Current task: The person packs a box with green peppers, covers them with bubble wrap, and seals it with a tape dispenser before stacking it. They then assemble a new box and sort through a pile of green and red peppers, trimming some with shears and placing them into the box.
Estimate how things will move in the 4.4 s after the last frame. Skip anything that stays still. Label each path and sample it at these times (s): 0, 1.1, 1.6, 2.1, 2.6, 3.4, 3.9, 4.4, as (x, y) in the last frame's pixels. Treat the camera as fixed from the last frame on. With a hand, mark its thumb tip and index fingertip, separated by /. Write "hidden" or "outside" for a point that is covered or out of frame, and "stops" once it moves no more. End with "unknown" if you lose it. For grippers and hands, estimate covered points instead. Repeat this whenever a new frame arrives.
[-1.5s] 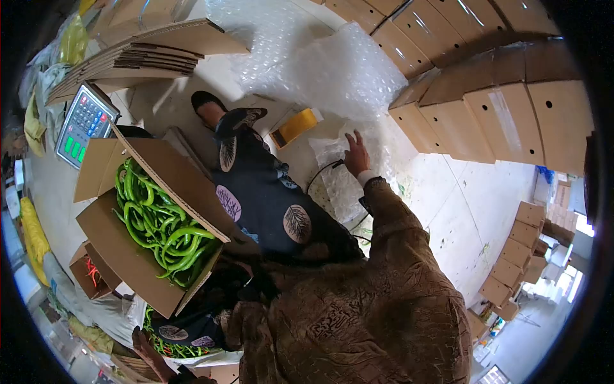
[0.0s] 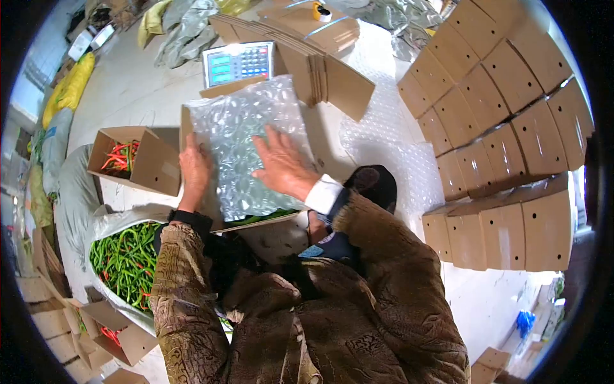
bubble wrap sheet: (251, 149) (249, 152) (246, 158) (250, 157) (253, 172) (254, 154) (254, 157) (234, 165)
left hand: (202, 146)/(197, 134) (246, 156)/(230, 141) (228, 150)/(221, 141) (231, 96)/(223, 100) (250, 145)/(235, 124) (251, 180)/(241, 132) (250, 193)/(250, 139) (231, 174)/(236, 133)
right hand: (254, 173)/(259, 135) (247, 149)/(260, 129) (234, 154)/(255, 123) (242, 168)/(246, 129) (269, 215)/(250, 186) (268, 198)/(269, 184) (264, 165)/(264, 154) (262, 169)/(265, 142)

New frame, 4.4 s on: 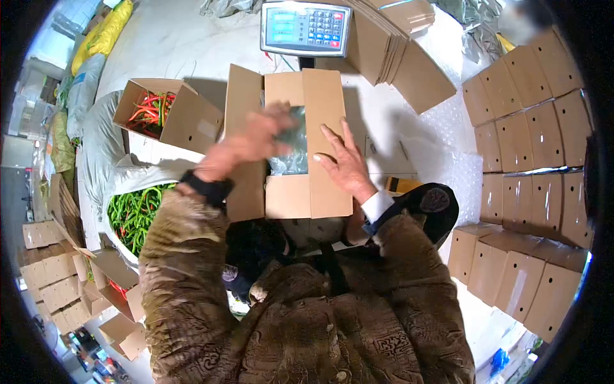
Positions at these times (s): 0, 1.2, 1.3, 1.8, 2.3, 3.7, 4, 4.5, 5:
cardboard box of green peppers: (290, 146) (306, 144) (305, 142) (305, 132) (311, 131) (306, 145) stops
yellow tape dispenser: (403, 184) (403, 184) (403, 184) (403, 184) (403, 184) (372, 108) (340, 115) (310, 114) (310, 125)
left hand: (283, 159)/(297, 111) (316, 92)/(315, 70) (319, 90)/(317, 68) (317, 84)/(319, 66) (317, 81)/(319, 66) (306, 71)/(315, 85) (292, 96)/(298, 112) (258, 104)/(270, 113) (255, 121)/(267, 122)
right hand: (321, 158)/(330, 127) (427, 152)/(421, 149) (410, 160)/(406, 158) (365, 149)/(375, 144) (387, 156)/(391, 147) (367, 131)/(376, 97) (340, 140)/(344, 95) (318, 134)/(306, 89) (317, 143)/(304, 98)

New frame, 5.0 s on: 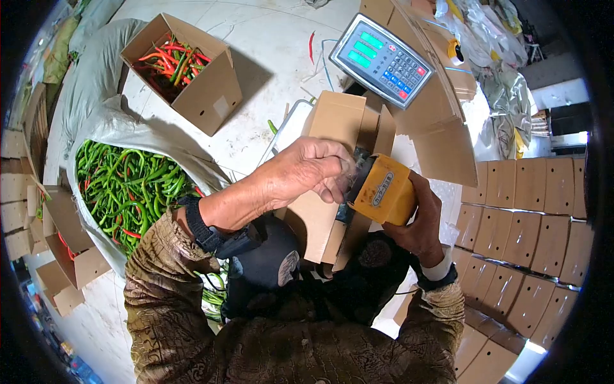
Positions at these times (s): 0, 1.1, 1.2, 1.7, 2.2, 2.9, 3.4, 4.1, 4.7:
cardboard box of green peppers: (338, 182) (338, 182) (330, 172) (345, 161) (354, 168) (345, 176) (340, 175) (312, 166) (315, 164)
yellow tape dispenser: (382, 190) (347, 171) (348, 172) (354, 170) (365, 171) (402, 207) (384, 201) (295, 149) (377, 199)
left hand: (339, 166)/(351, 174) (269, 152)/(264, 155) (289, 159)/(284, 157) (319, 96)/(319, 82) (378, 117)/(382, 105) (375, 116)/(367, 110) (308, 142)/(307, 143) (279, 126)/(270, 122) (283, 128)/(268, 123)
right hand: (384, 213)/(400, 170) (365, 188)/(365, 156) (364, 187)/(365, 156) (369, 192)/(372, 156) (374, 194)/(378, 164) (409, 222)/(416, 196) (387, 213)/(394, 191) (316, 164)/(314, 142) (386, 215)/(394, 192)

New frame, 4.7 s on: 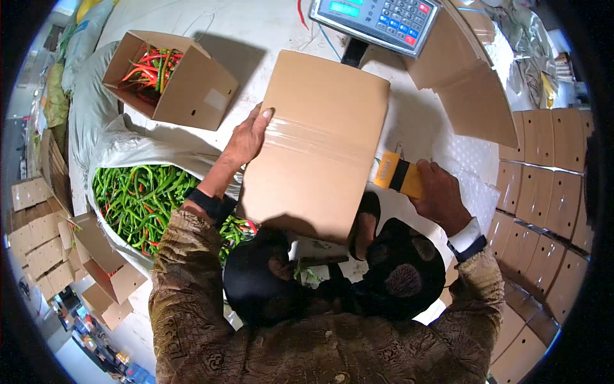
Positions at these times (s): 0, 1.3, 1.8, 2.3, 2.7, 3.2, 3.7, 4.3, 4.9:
cardboard box of green peppers: (315, 146) (306, 142) (286, 140) (283, 140) (291, 140) (380, 162) (315, 157) (333, 141) (348, 146)
yellow tape dispenser: (399, 176) (321, 146) (387, 182) (362, 168) (363, 161) (436, 198) (390, 200) (455, 170) (457, 191)
left hand: (269, 111)/(258, 107) (269, 96)/(260, 90) (253, 93)/(248, 102) (249, 92)/(240, 122) (254, 92)/(254, 109) (378, 181)/(387, 138) (240, 179)/(255, 185) (257, 88)/(248, 81) (327, 99)/(318, 69)
right hand: (413, 193)/(419, 165) (361, 177)/(358, 126) (393, 196)/(404, 175) (377, 188)/(377, 169) (373, 173)/(375, 158) (444, 204)/(442, 174) (395, 211)/(386, 186) (466, 179)/(451, 143) (450, 219)/(463, 178)

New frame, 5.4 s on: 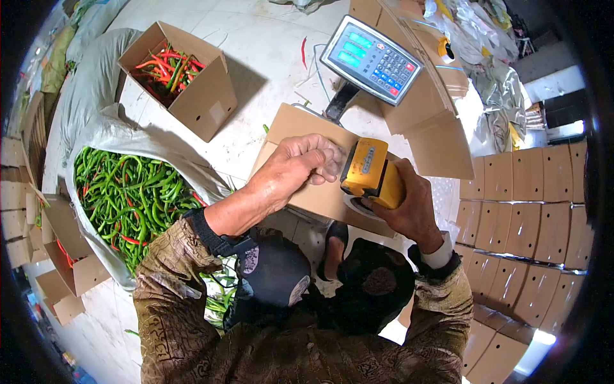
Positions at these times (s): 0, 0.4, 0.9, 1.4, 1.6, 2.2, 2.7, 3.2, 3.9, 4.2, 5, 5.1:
cardboard box of green peppers: (321, 173) (321, 173) (321, 173) (321, 173) (321, 173) (317, 176) (331, 173) (342, 179) (319, 182) (322, 180) (330, 184) (331, 184)
yellow tape dispenser: (371, 175) (356, 174) (336, 156) (328, 163) (332, 165) (346, 167) (402, 193) (405, 210) (360, 227) (363, 229) (376, 224) (387, 207)
left hand: (331, 144)/(334, 162) (297, 144)/(294, 151) (191, 116)/(188, 127) (240, 144)/(237, 149) (263, 153)/(261, 154) (276, 131)/(270, 112) (290, 123)/(279, 101) (299, 119)/(288, 101) (269, 107)/(261, 111) (270, 106)/(262, 111) (270, 117)/(267, 121) (269, 126)/(261, 115)
right hand: (363, 200)/(384, 171) (349, 195)/(367, 164) (328, 168)/(339, 144) (316, 169)/(321, 139) (318, 168)/(321, 140) (323, 171)/(331, 146) (417, 208)/(427, 183) (423, 224)/(433, 205) (376, 233)/(388, 223) (375, 236)/(386, 225) (375, 219)/(381, 217) (363, 216)/(368, 216)

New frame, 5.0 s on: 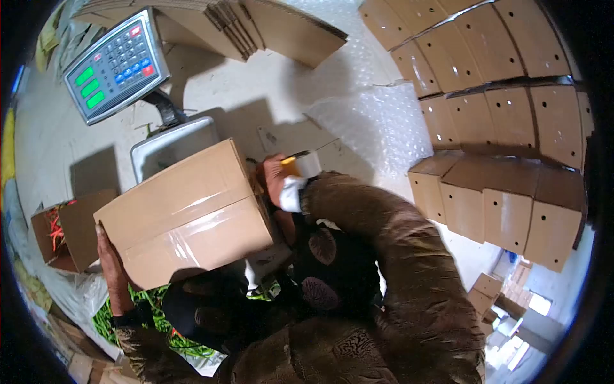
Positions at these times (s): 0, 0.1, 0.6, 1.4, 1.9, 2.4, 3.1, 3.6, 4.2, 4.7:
cardboard box of green peppers: (184, 216) (184, 216) (190, 213) (506, 333) hidden hidden (579, 229) (541, 220) stops
yellow tape dispenser: (300, 166) (298, 137) stops
left hand: (99, 228)/(109, 218) (104, 235)/(103, 220) (95, 224)/(110, 211) outside/(409, 367) unknown
right hand: (283, 174)/(286, 169) (273, 179)/(277, 175) (257, 175)/(244, 184) (529, 344)/(534, 325) unknown

